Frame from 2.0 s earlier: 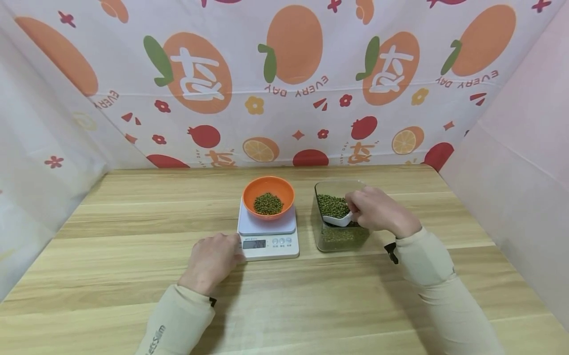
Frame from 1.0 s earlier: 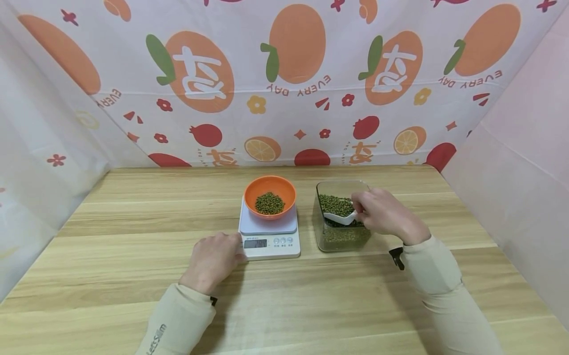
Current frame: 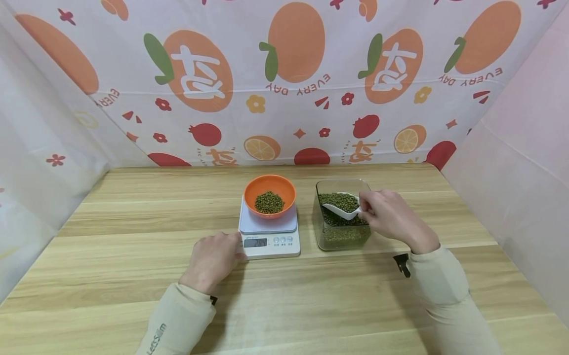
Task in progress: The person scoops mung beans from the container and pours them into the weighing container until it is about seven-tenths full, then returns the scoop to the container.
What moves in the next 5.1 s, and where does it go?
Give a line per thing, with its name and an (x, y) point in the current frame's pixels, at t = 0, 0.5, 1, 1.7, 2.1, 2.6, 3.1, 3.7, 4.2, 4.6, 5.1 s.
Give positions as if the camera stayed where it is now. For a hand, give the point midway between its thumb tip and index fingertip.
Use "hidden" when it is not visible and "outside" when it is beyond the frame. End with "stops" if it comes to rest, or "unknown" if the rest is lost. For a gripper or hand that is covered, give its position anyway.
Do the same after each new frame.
white plastic scoop: (342, 207) (344, 203) (349, 197) (351, 191) (347, 187) (339, 184) (327, 177) (314, 177) (297, 179) (288, 184) (284, 187)
right hand: (348, 214) (350, 214) (355, 213) (356, 208) (353, 204) (345, 200) (335, 193) (322, 190) (305, 191) (295, 193) (289, 197)

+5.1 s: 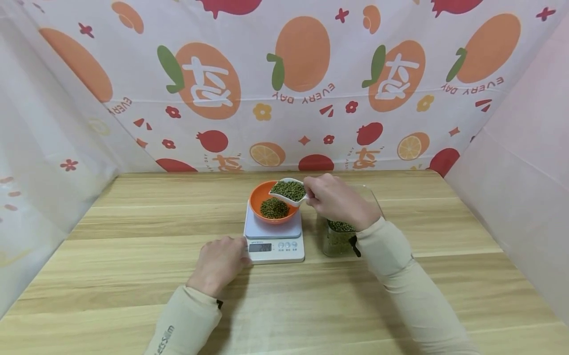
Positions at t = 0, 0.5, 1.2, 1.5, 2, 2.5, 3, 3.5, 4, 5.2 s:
right hand: (294, 201) (290, 201) (287, 196) (288, 196) (292, 189) (287, 189) (283, 188) (285, 188) (289, 189) (302, 188)

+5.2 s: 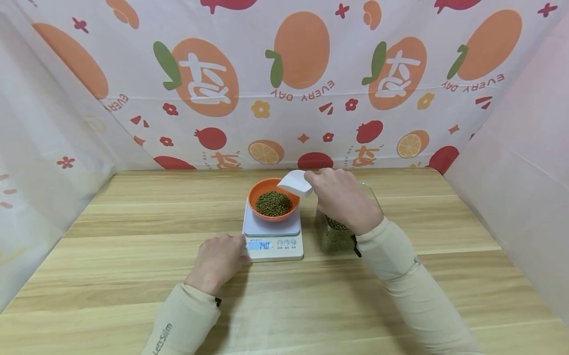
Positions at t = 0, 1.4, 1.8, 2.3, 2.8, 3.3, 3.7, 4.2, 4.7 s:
white plastic scoop: (295, 182) (323, 183) (332, 184) (341, 192) (346, 193) (347, 197) (350, 203) (352, 210) (352, 216)
right hand: (301, 187) (330, 191) (339, 192) (348, 197) (355, 193) (355, 195) (355, 199) (355, 205) (355, 210)

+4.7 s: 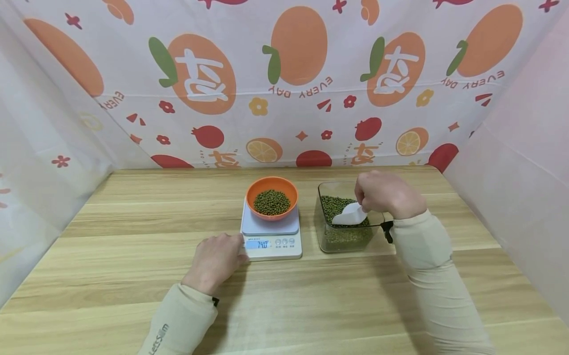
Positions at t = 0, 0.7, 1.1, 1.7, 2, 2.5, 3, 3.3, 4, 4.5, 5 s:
white plastic scoop: (350, 214) (346, 218) (344, 218) (343, 218) (342, 218) (340, 218) (340, 218) (339, 218) (339, 218) (339, 216) (339, 212)
right hand: (354, 208) (348, 213) (345, 215) (343, 216) (343, 215) (338, 215) (337, 215) (338, 216) (340, 216) stops

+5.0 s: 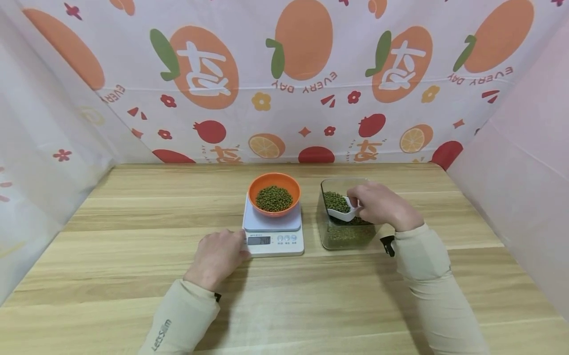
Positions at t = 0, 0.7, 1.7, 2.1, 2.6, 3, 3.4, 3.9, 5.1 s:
white plastic scoop: (342, 210) (344, 208) (344, 202) (344, 199) (345, 196) (345, 194) (342, 189) (333, 183) (309, 178)
right hand: (346, 210) (349, 210) (348, 209) (350, 207) (353, 204) (353, 201) (348, 197) (338, 192) (317, 183)

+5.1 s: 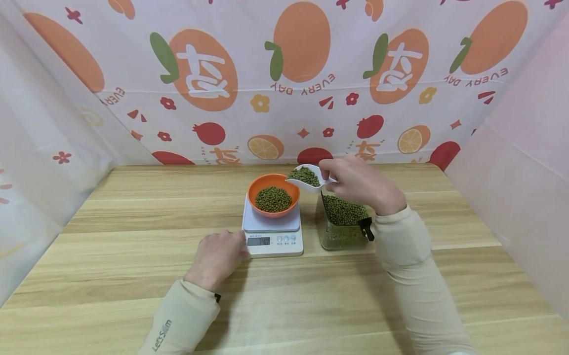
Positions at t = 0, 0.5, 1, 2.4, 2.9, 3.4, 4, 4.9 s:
white plastic scoop: (308, 178) (298, 180) (294, 187) (293, 182) (292, 184) (296, 181) (304, 181) (320, 184)
right hand: (315, 184) (302, 184) (295, 188) (293, 174) (291, 177) (297, 180) (307, 183) (325, 187)

